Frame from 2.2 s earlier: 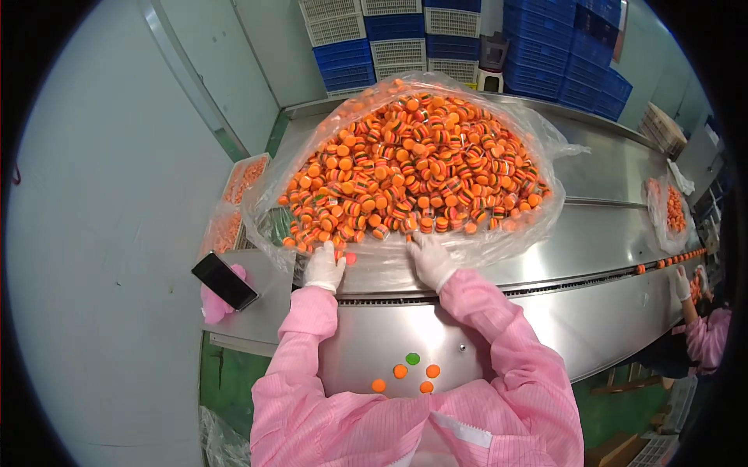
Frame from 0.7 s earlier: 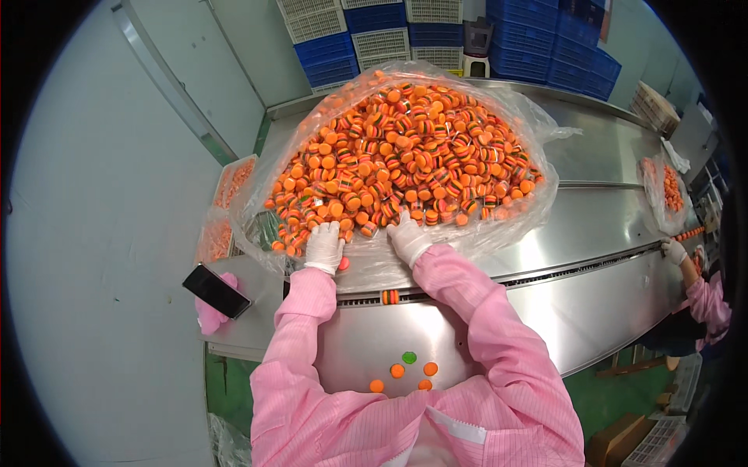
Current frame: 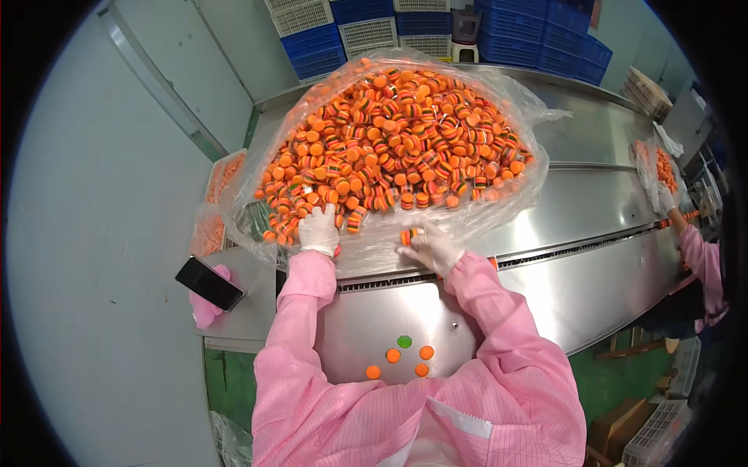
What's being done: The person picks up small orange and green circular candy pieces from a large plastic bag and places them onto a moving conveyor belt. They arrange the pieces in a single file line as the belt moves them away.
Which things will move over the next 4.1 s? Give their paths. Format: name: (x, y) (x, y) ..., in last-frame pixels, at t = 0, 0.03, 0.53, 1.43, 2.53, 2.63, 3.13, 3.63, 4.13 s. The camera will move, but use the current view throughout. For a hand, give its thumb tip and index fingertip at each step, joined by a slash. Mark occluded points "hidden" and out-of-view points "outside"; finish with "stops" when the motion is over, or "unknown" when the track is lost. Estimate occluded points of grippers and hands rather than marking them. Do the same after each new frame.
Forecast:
burger-shaped candy: (408, 236) (412, 244) (453, 273) (580, 245) stops
burger-shaped candy: (320, 208) (322, 208) (398, 280) hidden (552, 252) stops
burger-shaped candy: hidden hidden hidden (426, 247) (519, 259) stops
burger-shaped candy: hidden hidden hidden (384, 281) hidden hidden (629, 235) stops
burger-shaped candy: hidden hidden hidden hidden (444, 260) (458, 271) (541, 256) (614, 239) (614, 239)
burger-shaped candy: hidden hidden hidden hidden hidden (308, 212) (364, 283) (540, 257) (540, 257)
left hand: (329, 222)/(329, 211) (328, 224)/(329, 211) (396, 293)/(396, 282) (378, 290)/(383, 282) (315, 230)/(309, 218) (319, 233)/(313, 222) (363, 284)/(365, 278) (317, 231)/(313, 216) (358, 292)/(357, 285)
right hand: (412, 232)/(405, 219) (417, 240)/(411, 228) (455, 268)/(466, 267) (424, 255)/(423, 242) (443, 259)/(438, 253) (454, 264)/(460, 256) (410, 210)/(406, 201) (430, 267)/(444, 265) (429, 207)/(431, 201)

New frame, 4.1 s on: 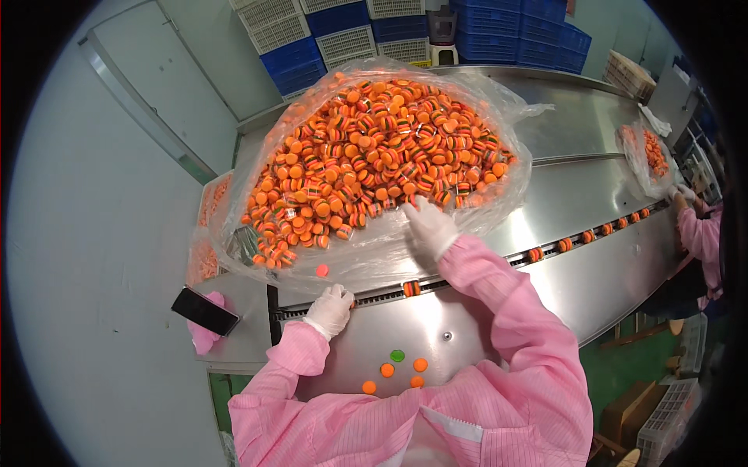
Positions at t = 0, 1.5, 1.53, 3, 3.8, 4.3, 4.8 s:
burger-shaped candy: (351, 304) (455, 277) stops
burger-shaped candy: hidden (333, 306) (335, 306) hidden (635, 233) stops
burger-shaped candy: hidden (346, 246) (346, 246) (622, 241) stops
burger-shaped candy: hidden hidden hidden (350, 244) (363, 309) (485, 281) (613, 237)
burger-shaped candy: hidden hidden hidden (334, 224) (332, 275) (531, 261) (531, 261)
burger-shaped candy: hidden hidden hidden hidden hidden (354, 226) (374, 295)
left hand: (350, 309)/(349, 302) (333, 302)/(335, 295) (335, 301)/(334, 295) (335, 243)/(341, 232) (330, 272)/(333, 263) (346, 251)/(339, 238) (342, 235)/(338, 227)
right hand: (413, 219)/(415, 214) (353, 271)/(352, 262) (353, 269)/(353, 261) (367, 256)/(367, 244) (372, 279)/(377, 272) (362, 233)/(363, 227) (372, 293)/(379, 283)

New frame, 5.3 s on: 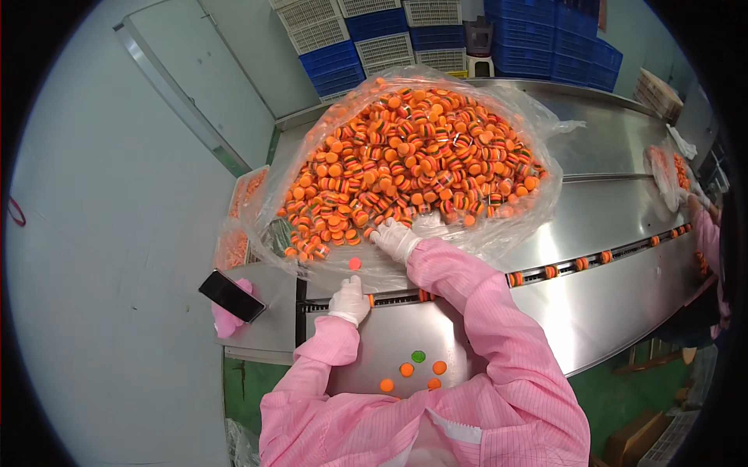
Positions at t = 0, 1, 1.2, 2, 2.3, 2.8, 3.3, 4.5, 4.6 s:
burger-shaped candy: (369, 301) hidden hidden (549, 269) (549, 269) (549, 269) (549, 269) (549, 269) hidden
burger-shaped candy: (370, 233) (430, 295) stops
burger-shaped candy: hidden (368, 302) (370, 302) (605, 251) stops
burger-shaped candy: hidden hidden (409, 215) (429, 291) stops
burger-shaped candy: hidden hidden hidden (366, 303) (557, 266) stops
burger-shaped candy: hidden hidden hidden hidden hidden (415, 267) (522, 274) stops
burger-shaped candy: hidden hidden hidden hidden hidden (367, 284) (530, 270) stops
burger-shaped candy: hidden hidden hidden hidden hidden hidden hidden (317, 242) (326, 260)
left hand: (361, 292)/(356, 287) (361, 299)/(365, 293) (358, 289)/(355, 285) (359, 304)/(358, 298) (364, 232)/(365, 220) (367, 300)/(360, 286) (346, 243)/(339, 233) (330, 258)/(327, 246) (330, 264)/(327, 253)
right hand: (383, 243)/(376, 237) (406, 232)/(398, 223) (410, 228)/(405, 221) (465, 282)/(469, 274) (404, 243)/(396, 232) (410, 267)/(405, 263) (386, 235)/(380, 226) (400, 269)/(394, 262) (365, 258)/(355, 251)

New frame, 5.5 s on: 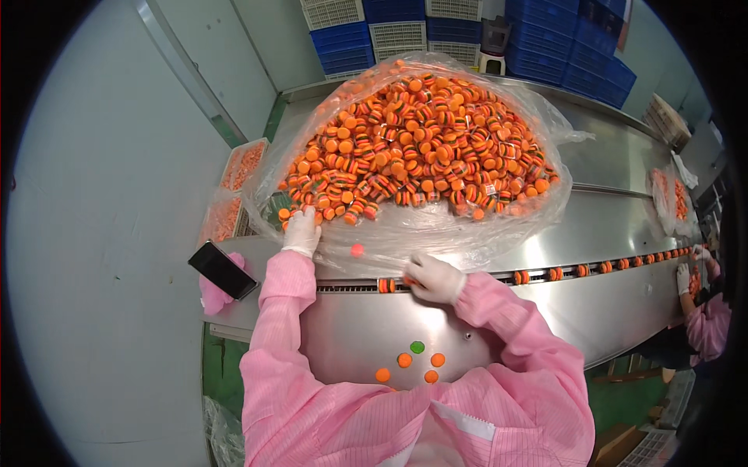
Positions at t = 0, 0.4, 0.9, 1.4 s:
burger-shaped candy: (409, 280) (454, 280) (505, 278) (505, 278)
burger-shaped candy: (306, 210) (375, 282) (414, 286) hidden
left hand: (316, 227)/(311, 212) (377, 288)/(373, 281) (352, 220)/(345, 208) (371, 247)/(365, 235)
right hand: (414, 283)/(411, 276) (436, 265)/(431, 256) (378, 222)/(379, 213) (426, 282)/(431, 279)

